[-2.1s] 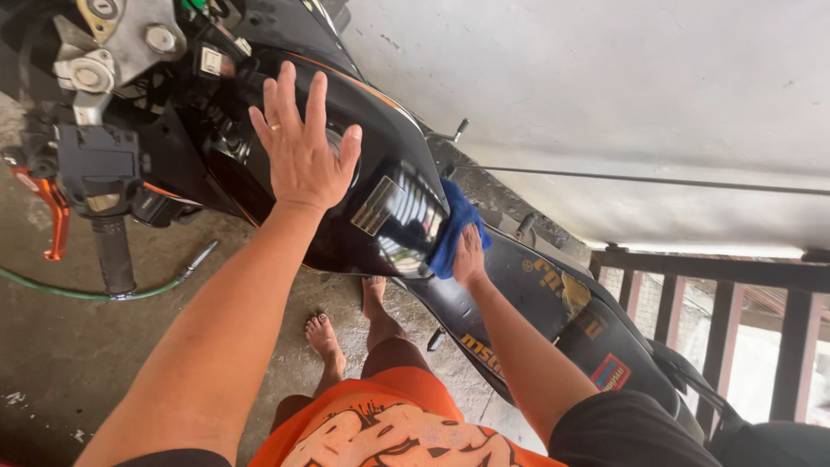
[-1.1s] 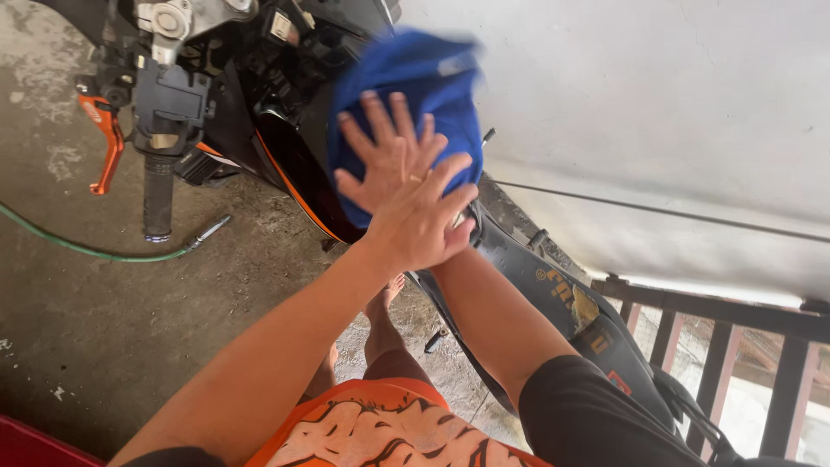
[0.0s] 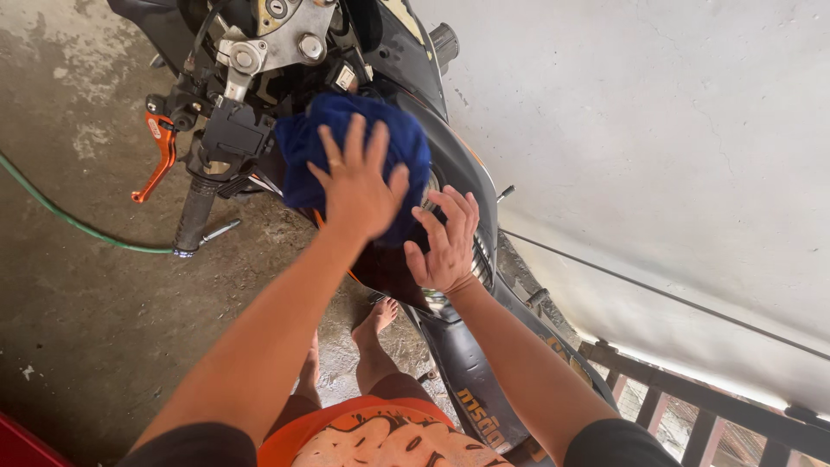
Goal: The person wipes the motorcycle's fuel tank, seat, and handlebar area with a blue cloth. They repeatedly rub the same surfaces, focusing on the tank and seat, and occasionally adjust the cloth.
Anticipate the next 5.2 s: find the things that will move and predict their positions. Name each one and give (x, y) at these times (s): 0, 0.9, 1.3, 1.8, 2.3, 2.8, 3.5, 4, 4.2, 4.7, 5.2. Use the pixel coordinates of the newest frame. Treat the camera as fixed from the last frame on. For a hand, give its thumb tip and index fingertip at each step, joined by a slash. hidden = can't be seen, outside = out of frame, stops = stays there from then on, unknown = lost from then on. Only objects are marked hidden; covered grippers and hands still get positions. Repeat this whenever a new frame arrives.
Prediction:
blue microfiber cloth: (353, 158) (485, 221) (464, 242) (465, 299) (449, 279) (463, 339) (473, 242) (480, 236) (480, 187) (486, 237) (500, 223)
left hand: (402, 173)/(379, 129) (485, 289)/(500, 261) (409, 272)/(411, 266) (441, 190)/(443, 152) (437, 190)/(447, 154) (454, 199)/(459, 157) (482, 203)/(485, 168) (488, 198)/(486, 162) (494, 205)/(490, 154) (489, 206)/(488, 150) (490, 192)/(472, 134)
right hand: (408, 240)/(420, 207) (495, 231)/(478, 208) (470, 212)/(501, 177) (440, 312)/(449, 271) (415, 297)/(436, 265) (446, 314)/(484, 290) (482, 215)/(491, 192) (508, 189)/(504, 187) (452, 175)/(471, 148) (497, 190)/(494, 180) (483, 229)/(501, 183)

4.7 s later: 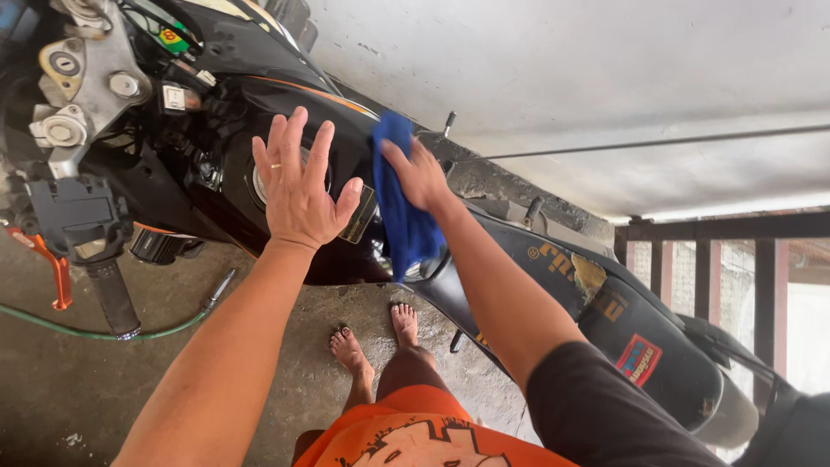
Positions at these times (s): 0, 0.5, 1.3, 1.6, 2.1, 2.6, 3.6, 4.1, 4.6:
blue microfiber cloth: (405, 197) (393, 183) (442, 220) (453, 225) (389, 207) (409, 269) (290, 280) (251, 220) (248, 247)
left hand: (360, 177)/(329, 124) (350, 165)/(305, 117) (366, 175)/(325, 122) (361, 175)/(320, 125) (348, 230)/(310, 174) (346, 332)/(336, 306) (329, 263)/(280, 246) (257, 167)/(219, 154) (241, 222)/(192, 226)
right hand: (385, 149)/(386, 137) (376, 198)/(376, 144) (428, 241)/(439, 200) (435, 204)/(433, 192) (374, 289)/(361, 249) (413, 297)/(409, 288) (309, 245)/(295, 217) (324, 249)/(326, 204) (327, 246)/(329, 201)

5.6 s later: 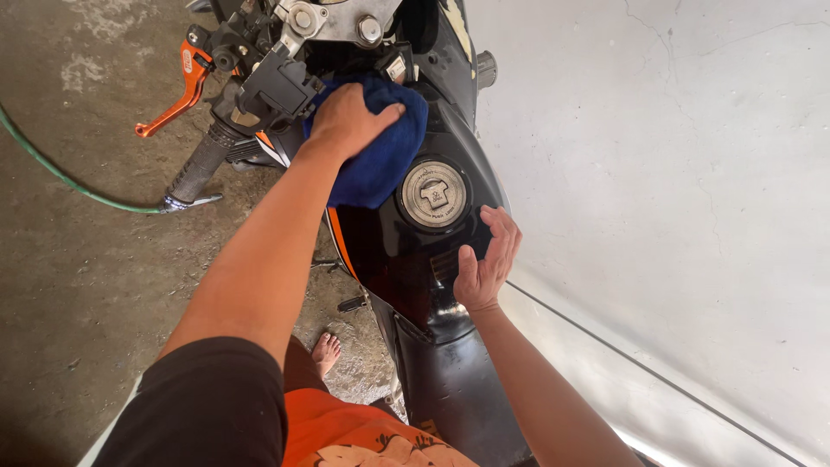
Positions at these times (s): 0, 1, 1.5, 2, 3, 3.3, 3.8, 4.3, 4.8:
blue microfiber cloth: (370, 136) (418, 150) (410, 255) outside (381, 62) outside outside outside outside
left hand: (398, 112)/(359, 101) (465, 149)/(452, 134) (421, 264)/(410, 253) outside outside (290, 92)/(230, 3) (294, 30)/outside outside outside
right hand: (465, 246)/(481, 214) (462, 241)/(477, 217) (473, 247)/(482, 220) (472, 233)/(488, 215) (392, 40)/(397, 28) outside outside outside outside

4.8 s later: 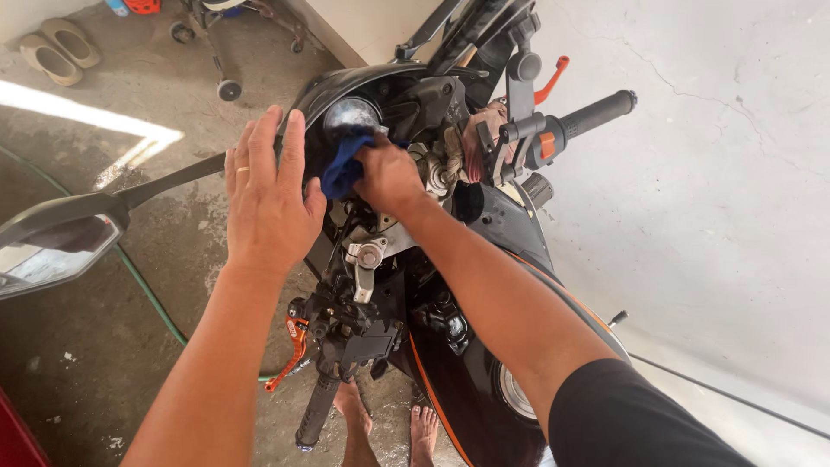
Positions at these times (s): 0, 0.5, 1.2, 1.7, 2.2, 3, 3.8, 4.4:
blue microfiber cloth: (350, 158) (354, 155) (395, 106) (358, 126) (321, 205) (382, 125) (376, 124) (391, 112)
left hand: (314, 183)/(295, 110) (325, 182)/(299, 105) (324, 177)/(300, 101) (291, 174)/(288, 97) (290, 170)/(282, 95) (297, 176)/(285, 94) (295, 177)/(273, 94) (300, 184)/(258, 98)
right hand: (358, 184)/(356, 160) (363, 175)/(371, 164) (379, 113)/(380, 92) (325, 179)/(331, 162) (283, 212)/(279, 189) (308, 148)/(315, 112) (385, 142)/(405, 118) (402, 100)/(417, 91)

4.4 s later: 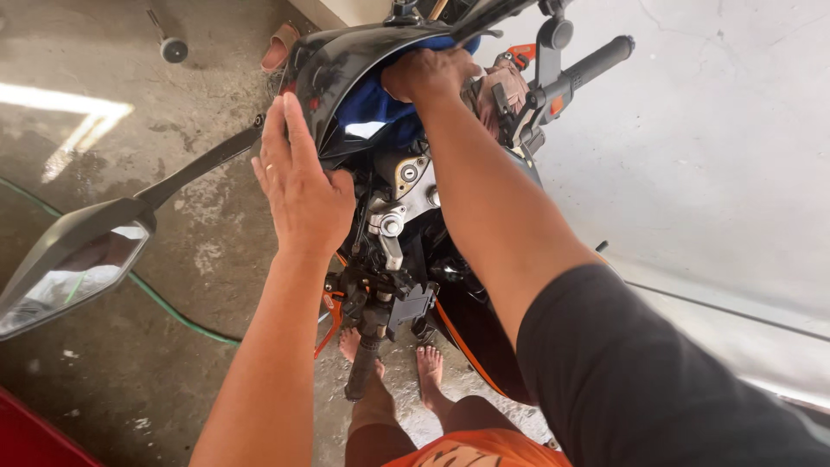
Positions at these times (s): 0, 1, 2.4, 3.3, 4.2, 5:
blue microfiber cloth: (389, 93) (390, 88) (367, 90) (538, 321) (528, 289) (537, 294)
dirty beige rag strip: (469, 130) (469, 130) (469, 130) (469, 130) (479, 114) (480, 132)
left hand: (326, 177)/(284, 100) (321, 163)/(282, 93) (325, 171)/(284, 97) (528, 308)/(516, 297) (473, 150)/(463, 154) (478, 164)/(465, 165)
right hand: (400, 82)/(411, 70) (369, 105)/(403, 75) (341, 109)/(368, 91) (554, 315)/(547, 300) (550, 296)/(552, 268) (555, 303)/(558, 277)

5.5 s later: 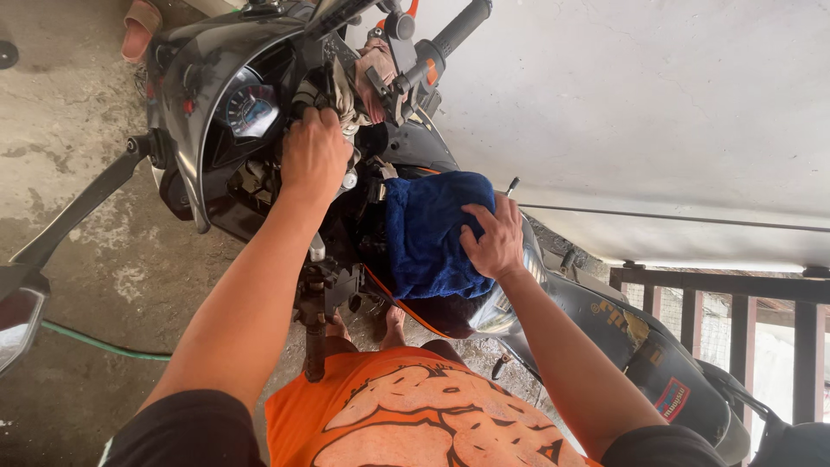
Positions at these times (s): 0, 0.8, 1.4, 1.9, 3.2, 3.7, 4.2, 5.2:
dirty beige rag strip: (341, 99) (336, 101) (344, 104) (351, 117) (343, 105) (327, 71) (322, 73) (336, 76)
left hand: (345, 137)/(327, 128) (337, 137)/(328, 136) (331, 131)/(325, 138) (363, 141)/(354, 143) (322, 91)/(322, 105) (318, 45)/(301, 47) (341, 103)/(333, 97) (351, 97)/(344, 96)
right hand: (464, 232)/(465, 210) (362, 127)/(353, 116) (368, 125)/(368, 124) (384, 145)/(378, 146) (366, 130)/(362, 128) (367, 126)/(367, 138) (404, 116)/(414, 102) (389, 116)/(394, 108)

